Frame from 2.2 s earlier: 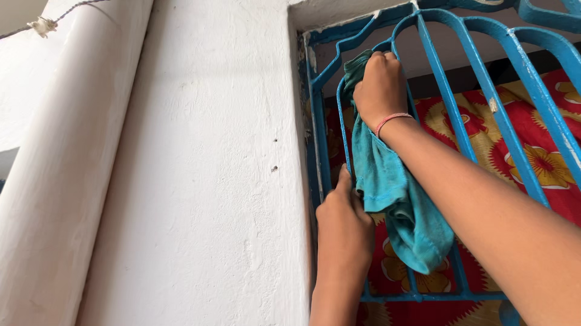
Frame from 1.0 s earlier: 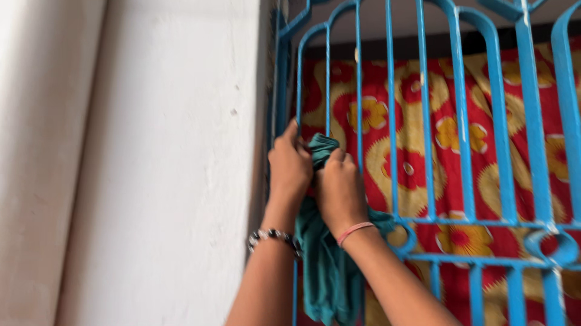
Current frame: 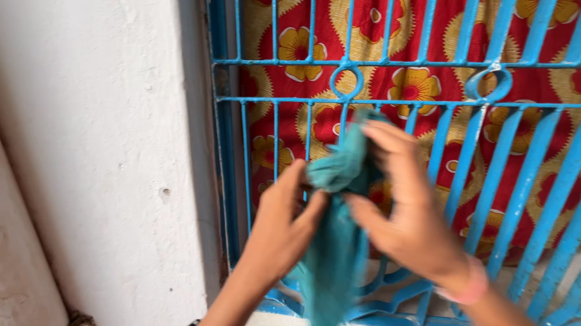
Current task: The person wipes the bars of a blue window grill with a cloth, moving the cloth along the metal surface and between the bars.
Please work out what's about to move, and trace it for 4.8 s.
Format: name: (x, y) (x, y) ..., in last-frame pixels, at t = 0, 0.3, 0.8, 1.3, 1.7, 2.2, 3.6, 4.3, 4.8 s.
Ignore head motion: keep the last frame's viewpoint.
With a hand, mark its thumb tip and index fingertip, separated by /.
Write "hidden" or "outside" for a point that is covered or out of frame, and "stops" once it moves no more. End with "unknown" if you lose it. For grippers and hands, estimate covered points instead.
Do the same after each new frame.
teal cloth: (334, 213) (376, 274) (419, 291) (399, 320) outside (385, 318) hidden hidden outside
left hand: (322, 191)/(308, 175) (350, 225)/(339, 228) (334, 301)/(329, 298) (337, 285)/(364, 283) (366, 298)/(391, 297) (356, 296)/(361, 277) outside outside outside
right hand: (351, 196)/(367, 130) (425, 229)/(429, 197) (426, 240)/(416, 228) (440, 276)/(441, 269) (416, 319)/(430, 302) (411, 280)/(403, 255) unknown

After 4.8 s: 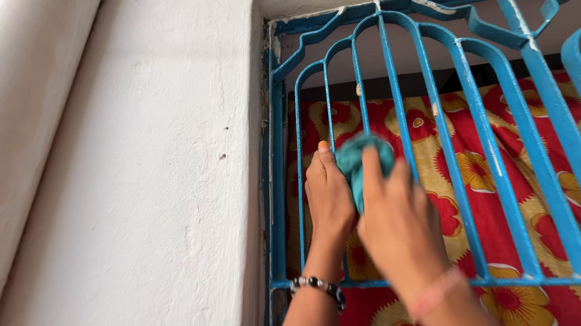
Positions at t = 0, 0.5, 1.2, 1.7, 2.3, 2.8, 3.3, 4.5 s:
teal cloth: (359, 165) (365, 199) (355, 138) (359, 249) (382, 199) (389, 202) (395, 205) (350, 118)
left hand: (319, 143)/(343, 164) (324, 156)/(345, 175) (325, 168)/(345, 185) (318, 209)/(328, 220) (337, 236)/(328, 249) (348, 259)/(339, 272) (356, 250)/(345, 261) (320, 234)/(317, 249)
right hand: (375, 204)/(371, 148) (380, 232)/(377, 173) (367, 168)/(377, 110) (377, 292)/(364, 231) (400, 208)/(399, 152) unknown

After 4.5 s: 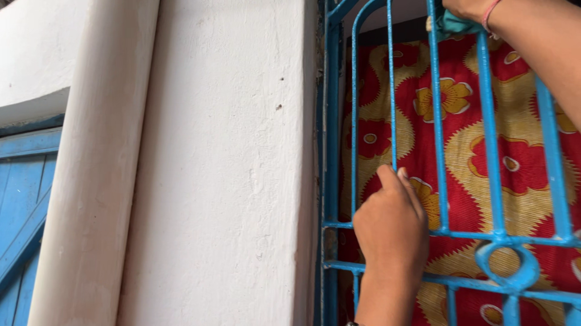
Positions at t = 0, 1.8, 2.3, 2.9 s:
teal cloth: (458, 24) (522, 115) (538, 134) (559, 158)
left hand: (404, 170)/(398, 185) (416, 180)/(403, 184) (409, 182)/(399, 188) (419, 184)/(406, 185)
right hand: (462, 1)/(472, 9) (533, 132)/(563, 67) unknown

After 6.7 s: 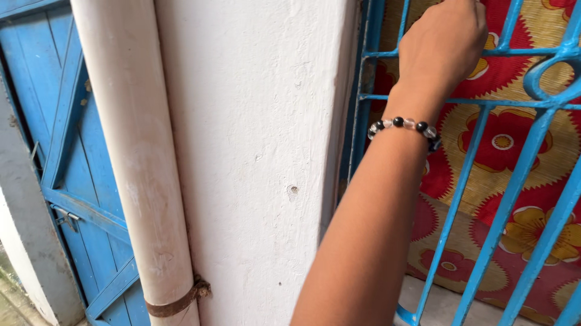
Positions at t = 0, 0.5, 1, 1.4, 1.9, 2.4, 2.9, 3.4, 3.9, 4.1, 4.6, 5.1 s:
teal cloth: hidden hidden hidden outside outside (482, 247) outside outside outside outside outside outside
left hand: (471, 2)/(467, 15) (483, 0)/outside (450, 18)/outside (453, 20)/(440, 7) (449, 13)/outside (448, 39)/(443, 5) outside/(432, 293) outside outside outside outside outside

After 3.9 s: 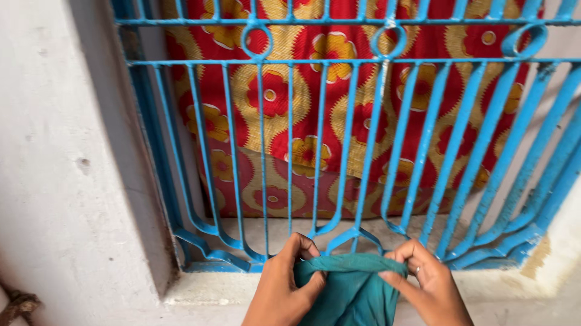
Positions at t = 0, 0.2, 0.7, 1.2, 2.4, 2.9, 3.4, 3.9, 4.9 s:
teal cloth: (350, 292) (386, 300) outside (439, 287) (449, 86) (397, 4) outside outside outside
left hand: (320, 270)/(312, 255) (360, 296)/(338, 276) (374, 275)/(345, 259) (359, 265)/(334, 248) (371, 23)/outside outside outside outside outside
right hand: (380, 277)/(386, 267) (408, 262)/(422, 254) outside/(435, 317) (496, 233)/(493, 219) (517, 57)/outside outside outside outside outside

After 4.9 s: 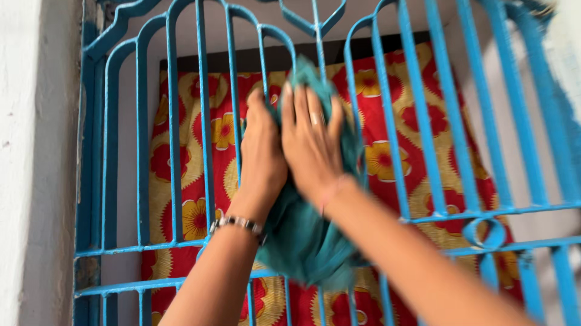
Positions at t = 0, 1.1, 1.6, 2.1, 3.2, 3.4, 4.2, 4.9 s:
teal cloth: (304, 213) (306, 239) (278, 267) (271, 286) (251, 297) (258, 292) (234, 318) (181, 305)
left hand: (282, 125)/(258, 90) (283, 210)/(268, 204) (252, 239)/(240, 197) (220, 251)/(220, 239) (184, 267)/(184, 249) (195, 258)/(189, 242) (165, 253)/(179, 233) (118, 274)/(126, 241)
right hand: (295, 131)/(291, 89) (315, 206)/(316, 197) (295, 242)/(282, 210) (293, 238)/(282, 218) (270, 238)/(253, 230) (272, 245)/(257, 235) (235, 243)/(217, 225) (214, 264)/(191, 225)

